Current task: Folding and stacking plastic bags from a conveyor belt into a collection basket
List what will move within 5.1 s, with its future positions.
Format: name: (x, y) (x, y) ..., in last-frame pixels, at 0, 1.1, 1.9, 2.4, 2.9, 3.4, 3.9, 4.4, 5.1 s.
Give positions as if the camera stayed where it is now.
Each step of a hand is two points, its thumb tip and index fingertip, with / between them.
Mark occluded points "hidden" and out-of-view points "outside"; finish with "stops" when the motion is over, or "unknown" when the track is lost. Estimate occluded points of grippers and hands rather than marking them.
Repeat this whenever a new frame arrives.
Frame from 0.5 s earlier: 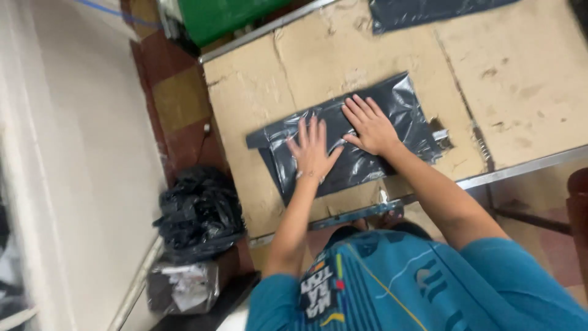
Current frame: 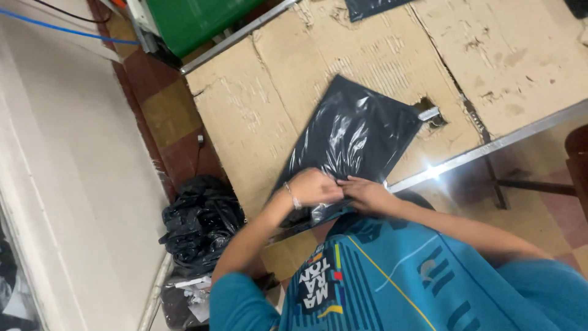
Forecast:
black plastic bag, folded: (347, 147) (295, 146) stops
large glossy black plastic bag: (375, 7) outside outside outside outside outside outside outside outside
left hand: (336, 186)/(334, 190) (383, 19)/(378, 13) (417, 44)/(410, 46) (397, 131)/(372, 113) (418, 99)/(419, 91) outside outside (442, 19)/(437, 3) (345, 50)/(345, 47)
right hand: (349, 202)/(341, 187) outside outside (575, 89)/(577, 73) unknown

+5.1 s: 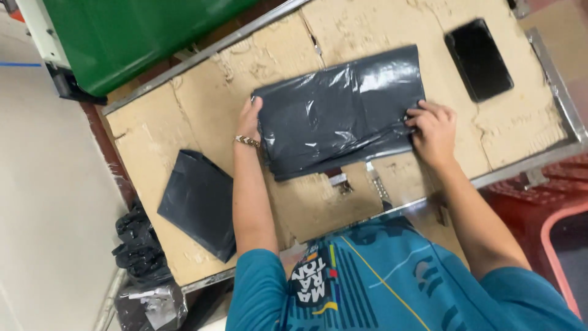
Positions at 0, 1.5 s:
large glossy black plastic bag: (340, 112) (407, 156)
left hand: (256, 98)/(259, 93) (353, 164)/(353, 167)
right hand: (415, 126)/(409, 127) (409, 174)/(411, 166)

